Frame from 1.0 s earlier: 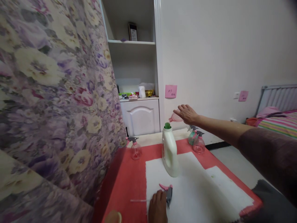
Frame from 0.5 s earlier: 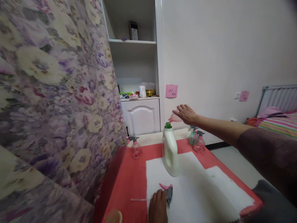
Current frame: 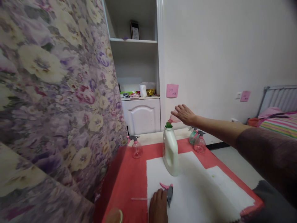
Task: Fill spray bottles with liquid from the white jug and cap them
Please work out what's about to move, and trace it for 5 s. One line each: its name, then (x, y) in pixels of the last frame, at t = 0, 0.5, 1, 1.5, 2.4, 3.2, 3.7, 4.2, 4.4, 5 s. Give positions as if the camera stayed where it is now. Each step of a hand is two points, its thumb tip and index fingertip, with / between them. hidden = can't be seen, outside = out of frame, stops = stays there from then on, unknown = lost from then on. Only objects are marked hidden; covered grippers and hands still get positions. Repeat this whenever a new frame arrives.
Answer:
pink translucent spray bottle: (177, 116) (175, 117) (175, 118) (176, 119) (197, 181) (199, 188) stops
grey and pink trigger spray head: (169, 193) (169, 193) (169, 193) (169, 193) (169, 191) (179, 160) (200, 152) (200, 164) (200, 165) (198, 166)
left hand: (158, 204)/(166, 192) (158, 205)/(167, 193) (157, 205)/(166, 193) (158, 204)/(166, 193) (159, 202)/(165, 192) (184, 166)/(175, 161) (206, 159)/(195, 155) (205, 171)/(198, 167) (205, 171)/(198, 168) (205, 173)/(200, 171)
right hand: (180, 115)/(173, 113) (175, 116)/(171, 115) (175, 117)/(170, 116) (177, 119)/(172, 118) (202, 190)/(195, 170) (203, 200)/(197, 175) stops

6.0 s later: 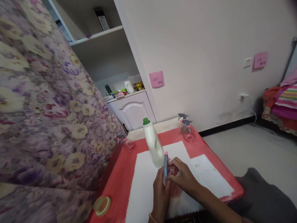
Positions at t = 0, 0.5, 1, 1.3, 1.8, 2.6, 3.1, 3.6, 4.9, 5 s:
left hand: (172, 175)/(169, 165) (170, 178)/(167, 166) (166, 169)/(167, 164) (168, 167)/(169, 165) stops
right hand: (173, 177)/(168, 170) (171, 174)/(167, 173) (170, 174)/(166, 171) (170, 174)/(167, 171) (171, 174)/(167, 170) (166, 174)/(170, 170) (167, 174)/(169, 169) (168, 174)/(168, 169) stops

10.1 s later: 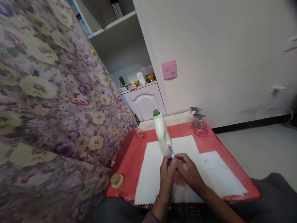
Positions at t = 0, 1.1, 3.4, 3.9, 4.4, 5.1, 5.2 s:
pink translucent spray bottle: (180, 177) (180, 173) (136, 141) hidden hidden (137, 141) (137, 141)
grey and pink trigger spray head: (172, 154) (174, 157) (130, 134) hidden hidden (130, 132) (130, 132)
left hand: (176, 160)/(176, 157) (180, 174)/(175, 162) (140, 143)/(132, 140) unknown
right hand: (176, 164)/(175, 158) (189, 170)/(184, 162) unknown

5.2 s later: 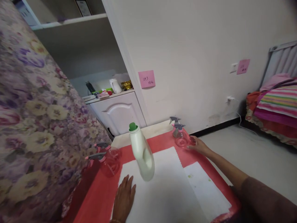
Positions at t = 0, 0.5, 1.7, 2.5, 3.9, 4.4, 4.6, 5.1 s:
pink spray bottle with grey trigger head: (181, 138) (181, 137) (166, 200) (163, 209) (157, 220) (157, 220) (157, 222) outside
left hand: (133, 186)/(133, 178) (133, 188)/(132, 178) (138, 209)/(140, 200) outside/(155, 201) (149, 214)/(149, 192) (148, 201)/(155, 192) (149, 202)/(155, 193) (148, 202)/(153, 188)
right hand: (188, 146)/(189, 137) (179, 143)/(183, 133) (167, 218)/(164, 185) (169, 217)/(165, 188) outside/(163, 201) outside/(162, 201) outside/(160, 199) (152, 219)/(151, 197)

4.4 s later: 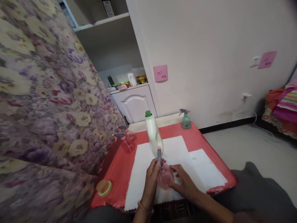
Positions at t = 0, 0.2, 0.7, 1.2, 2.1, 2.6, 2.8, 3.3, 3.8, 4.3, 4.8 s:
left hand: (159, 162)/(164, 159) (160, 163)/(164, 160) (159, 163)/(162, 157) (160, 161)/(163, 157) (161, 161)/(163, 159) (161, 161)/(163, 158) (161, 161)/(163, 157) (161, 161)/(162, 157) (160, 160)/(160, 156) stops
right hand: (171, 184)/(169, 169) (169, 183)/(167, 167) (161, 176)/(160, 163) (158, 170)/(156, 166) (159, 169)/(158, 166) (159, 168)/(164, 165) (159, 168)/(163, 166) (158, 171)/(159, 164) (158, 169)/(159, 161) (159, 168)/(160, 162) (158, 168)/(161, 163)

